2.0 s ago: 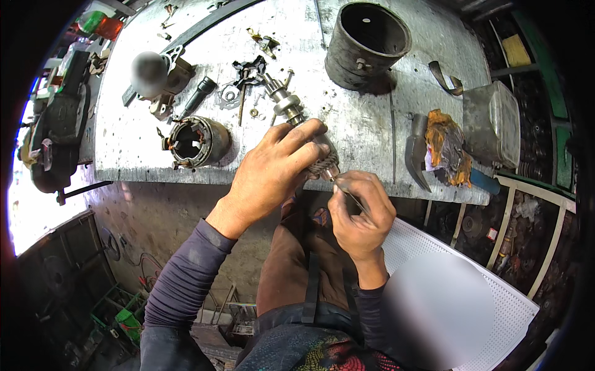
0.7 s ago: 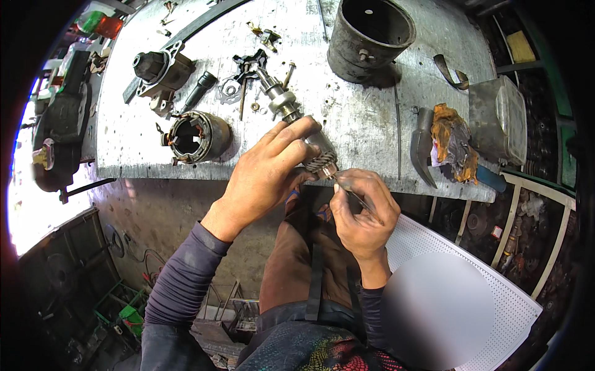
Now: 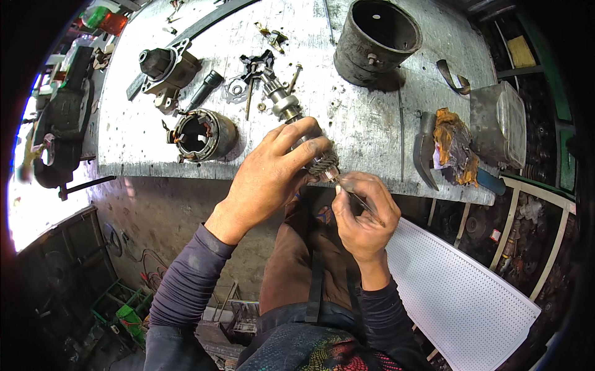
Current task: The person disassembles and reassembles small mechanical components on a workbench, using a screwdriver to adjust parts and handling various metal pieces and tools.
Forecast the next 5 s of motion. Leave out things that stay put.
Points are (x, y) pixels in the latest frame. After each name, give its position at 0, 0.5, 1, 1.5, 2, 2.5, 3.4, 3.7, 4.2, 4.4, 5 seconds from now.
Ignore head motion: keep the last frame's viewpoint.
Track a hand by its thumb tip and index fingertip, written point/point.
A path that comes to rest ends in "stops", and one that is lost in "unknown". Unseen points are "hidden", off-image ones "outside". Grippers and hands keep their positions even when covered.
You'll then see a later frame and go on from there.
starter motor armature with pinion: (303, 130) (301, 132) (299, 133) (296, 136) (294, 136) (292, 137) (285, 143) (284, 140) (282, 142) stops
small blade with orange end: (357, 198) (351, 199) (350, 198) (351, 202) (345, 204) (342, 206) (337, 211) (335, 207) (341, 207) (340, 205) (347, 208)
left hand: (305, 175)/(325, 143) (299, 174)/(322, 150) (300, 180)/(317, 152) (299, 182)/(307, 155) (297, 183)/(303, 158) (295, 185)/(298, 160) (294, 191)/(286, 172) (293, 188)/(294, 159) (293, 186)/(302, 154) (293, 185)/(304, 154) (292, 185)/(299, 157)
right hand: (342, 189)/(346, 184) (338, 190)/(340, 184) (335, 190)/(341, 186) (333, 196)/(340, 190) (329, 194)/(335, 190) (327, 198)/(334, 193) (325, 202)/(329, 197) (322, 198)/(328, 192) stops

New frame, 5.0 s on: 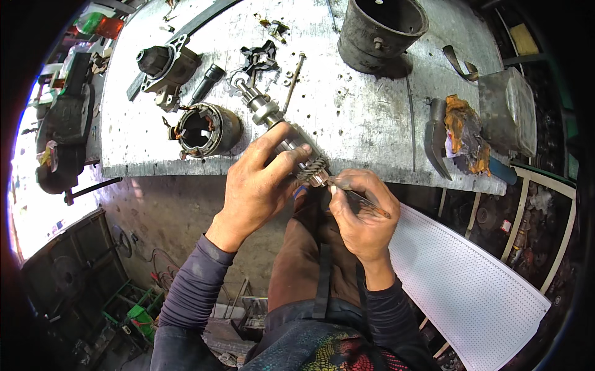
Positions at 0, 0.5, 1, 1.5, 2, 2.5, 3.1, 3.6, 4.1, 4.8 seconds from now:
starter motor armature with pinion: (285, 134) (283, 136) (284, 137) (284, 136) (285, 137) (286, 139) (313, 131) (151, 47) (188, 114) (192, 122)
small blade with orange end: (359, 200) (352, 199) (358, 204) (356, 199) (363, 197) (359, 196) (385, 115) stops
round stator housing with copper leads: (205, 130) (205, 130) (205, 130) (205, 130) (205, 130) (205, 130) (205, 130) (205, 130) (240, 128) (235, 129)
left hand: (300, 178)/(306, 149) (295, 177)/(300, 152) (296, 179)/(298, 153) (296, 179)/(298, 155) (293, 180)/(301, 154) (290, 173)/(314, 146) (312, 144)/(330, 114) (165, 79)/(135, 48) (194, 132)/(176, 110) (206, 137)/(187, 119)
right hand: (335, 190)/(343, 184) (330, 193)/(335, 186) (332, 196)/(339, 189) (330, 191)/(338, 185) (334, 190)/(343, 184) (333, 193)/(338, 188) (386, 133)/(399, 106) (255, 178)/(259, 118) (218, 155)/(255, 111) (223, 160)/(250, 96)

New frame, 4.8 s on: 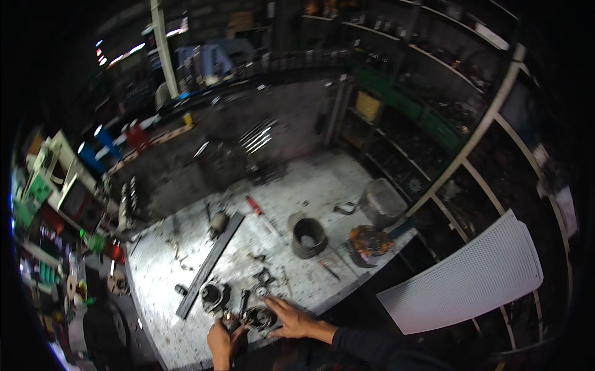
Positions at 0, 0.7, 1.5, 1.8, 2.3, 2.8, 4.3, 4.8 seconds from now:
starter motor armature with pinion: (230, 324) (230, 339) hidden hidden hidden hidden hidden (233, 339)
grimy lidded plastic container: (382, 201) (382, 201) (396, 158) (427, 138) (420, 81) (409, 29) hidden hidden
open plastic tub of small parts: hidden hidden (442, 40) (442, 40) (442, 40) (442, 40) (432, 56) (386, 70)
left hand: (245, 328)/(223, 323) (220, 335)/(203, 340) (344, 203)/(314, 200) (431, 152)/(404, 136) (421, 85)/(402, 74) (409, 28)/(397, 17) (408, 48)/(395, 43) (387, 187)/(380, 184)
right hand: (268, 334)/(263, 297) (379, 229)/(393, 203) (405, 175)/(395, 153) (437, 153)/(423, 136) (429, 129)/(429, 125) (441, 34)/(446, 29) (448, 54)/(451, 55) (411, 65)/(406, 61)

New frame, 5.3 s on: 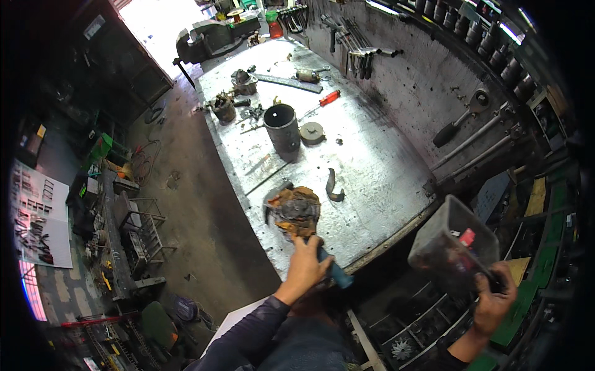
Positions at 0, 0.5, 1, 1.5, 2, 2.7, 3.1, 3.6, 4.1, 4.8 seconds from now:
open plastic tub of small parts: (454, 248) (391, 273) (260, 198) (249, 161) (255, 167) (244, 164) (212, 149) (207, 143) (221, 156) (229, 162)
large dark metal cylinder: (282, 129) (282, 129) (282, 129) (289, 129) (325, 151) (314, 157) (309, 152) stops
claw hammer with blue handle: (321, 255) (336, 243) stops
crumpled dirty orange rag: (295, 211) (309, 216) stops
red and blue small boxes: (464, 243) (393, 272) (260, 196) (251, 155) (258, 159) (251, 157) (219, 145) (216, 138) (228, 152) (234, 156)
curved dark strip: (333, 187) (333, 187) (333, 187) (333, 187) (333, 187) (333, 187) (364, 166) hidden hidden (352, 167)
small dark metal bushing: (339, 142) (339, 142) (339, 142) (339, 142) (339, 142) (339, 142) (339, 142) (351, 152) (355, 154) (255, 143)
left hand: (331, 258)/(320, 242) (333, 243)/(338, 230) (221, 206)/(256, 154) (221, 164)/(242, 127) (229, 166)/(254, 131) (220, 167)/(239, 130) (188, 149)/(209, 120) (186, 145)/(199, 117) (195, 159)/(215, 131) (205, 163)/(225, 130)
right hand: (476, 278)/(486, 278) (386, 302)/(398, 306) (247, 224)/(250, 221) (282, 153)/(298, 134) (319, 171)/(333, 176) (306, 177)/(319, 172) (348, 159)/(355, 152) (348, 160)/(353, 155) (364, 156)/(367, 152) (264, 133)/(266, 139)

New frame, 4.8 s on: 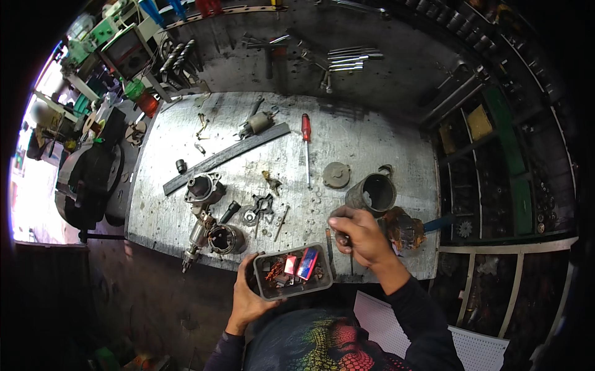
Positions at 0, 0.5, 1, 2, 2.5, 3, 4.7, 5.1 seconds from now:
open plastic tub of small parts: (293, 272) (298, 276) (294, 270) (295, 238) (298, 242) (315, 246) stops
red and blue small boxes: (301, 264) (305, 267) (302, 263) (282, 237) (300, 239) (325, 240) (323, 252) (378, 257)
small dark metal bushing: (342, 237) (326, 190) (359, 234) (464, 285) hidden hidden hidden hidden
left hand: (287, 300)/(255, 254) (290, 298)/(261, 258) (287, 298)/(255, 253) (279, 258)/(252, 222) (292, 271)/(258, 227) (310, 275)/(272, 229) (279, 257)/(275, 245) (274, 257)/(269, 245)
right hand: (333, 222)/(332, 223) (323, 195)/(327, 191) (354, 229)/(355, 218) (460, 282)/(460, 281) (460, 282)/(461, 280) (357, 267)/(349, 253) (330, 252)/(324, 241) (385, 264)/(389, 245)

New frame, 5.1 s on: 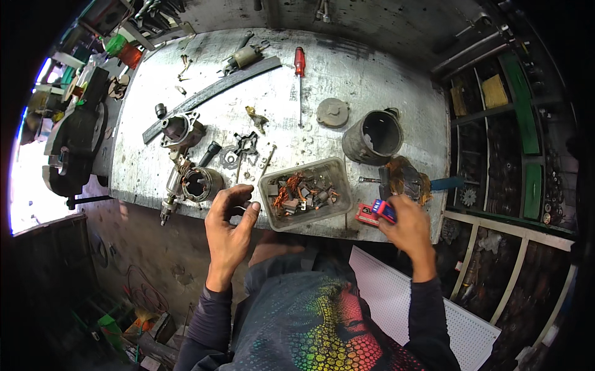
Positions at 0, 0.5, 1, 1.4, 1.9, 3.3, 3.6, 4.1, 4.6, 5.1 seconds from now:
left hand: (255, 205)/(249, 190) (275, 217)/(260, 188) (277, 216)/(262, 187) (275, 218)/(260, 194) (275, 219)/(257, 192) (275, 213)/(255, 182) (278, 215)/(262, 189) (278, 215)/(262, 189) (279, 214)/(263, 189) (279, 214)/(266, 185)
right hand: (384, 221)/(390, 200) (355, 201)/(351, 193) (328, 202)/(325, 198) (353, 212)/(342, 199) (321, 194)/(321, 191) (319, 196)/(313, 191) (339, 215)/(323, 210) (316, 202)/(308, 189) (300, 213)/(285, 202) (313, 203)/(296, 187)

